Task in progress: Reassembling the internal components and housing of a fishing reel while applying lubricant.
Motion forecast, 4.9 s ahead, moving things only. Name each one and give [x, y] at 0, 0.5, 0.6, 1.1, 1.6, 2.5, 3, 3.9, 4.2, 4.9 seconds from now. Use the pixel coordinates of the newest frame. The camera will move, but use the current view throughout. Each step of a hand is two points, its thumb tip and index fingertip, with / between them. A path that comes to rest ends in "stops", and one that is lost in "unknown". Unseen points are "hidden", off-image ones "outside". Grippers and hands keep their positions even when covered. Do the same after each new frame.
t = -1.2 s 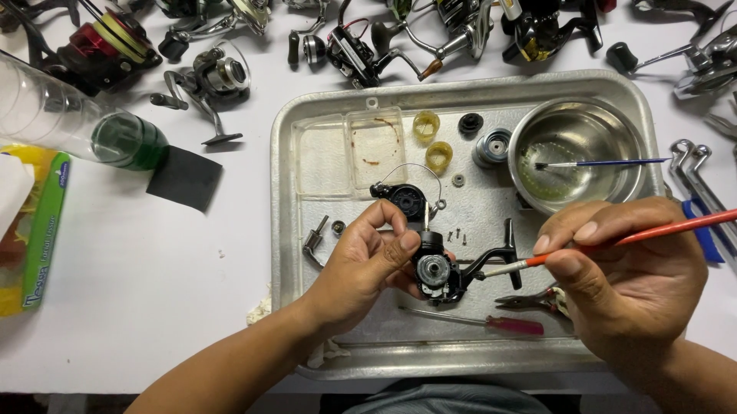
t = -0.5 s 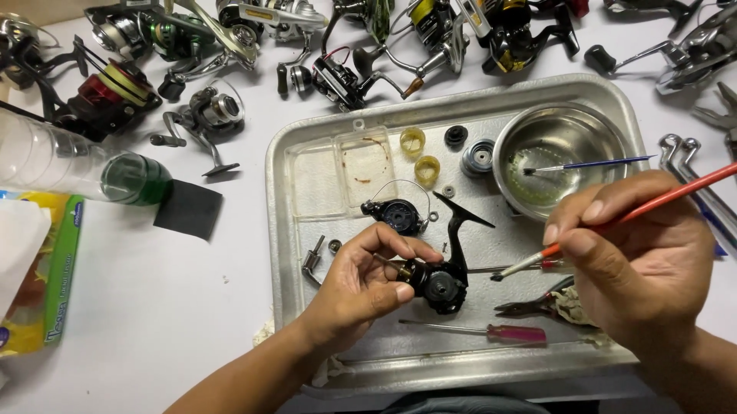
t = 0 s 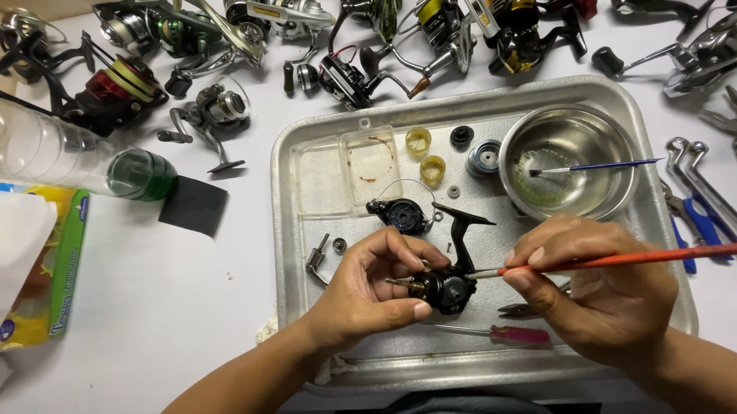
black fishing reel body: [450, 287] [447, 285] [447, 285] [448, 286] [447, 287] [445, 293] [442, 297] [441, 299] [441, 298] [434, 293]
red-handled paintbrush: [605, 261] [606, 222] [606, 223] [605, 221] [600, 217] [603, 222] [602, 224] [598, 228] [598, 229] [592, 235]
left hand: [425, 308]/[413, 271] [423, 303]/[409, 267] [422, 303]/[410, 266] [423, 303]/[411, 267] [425, 304]/[410, 268] [412, 277]/[421, 258] [411, 280]/[428, 258] [413, 275]/[432, 257] [411, 272]/[437, 256] [412, 259]/[420, 251]
right hand: [508, 278]/[539, 264] [547, 241]/[570, 225] [545, 243]/[568, 227] [544, 244]/[567, 225] [534, 245]/[574, 208] [541, 252]/[574, 216] [539, 258]/[570, 225] [533, 262]/[564, 232] [534, 262]/[564, 232] [509, 281]/[533, 234]

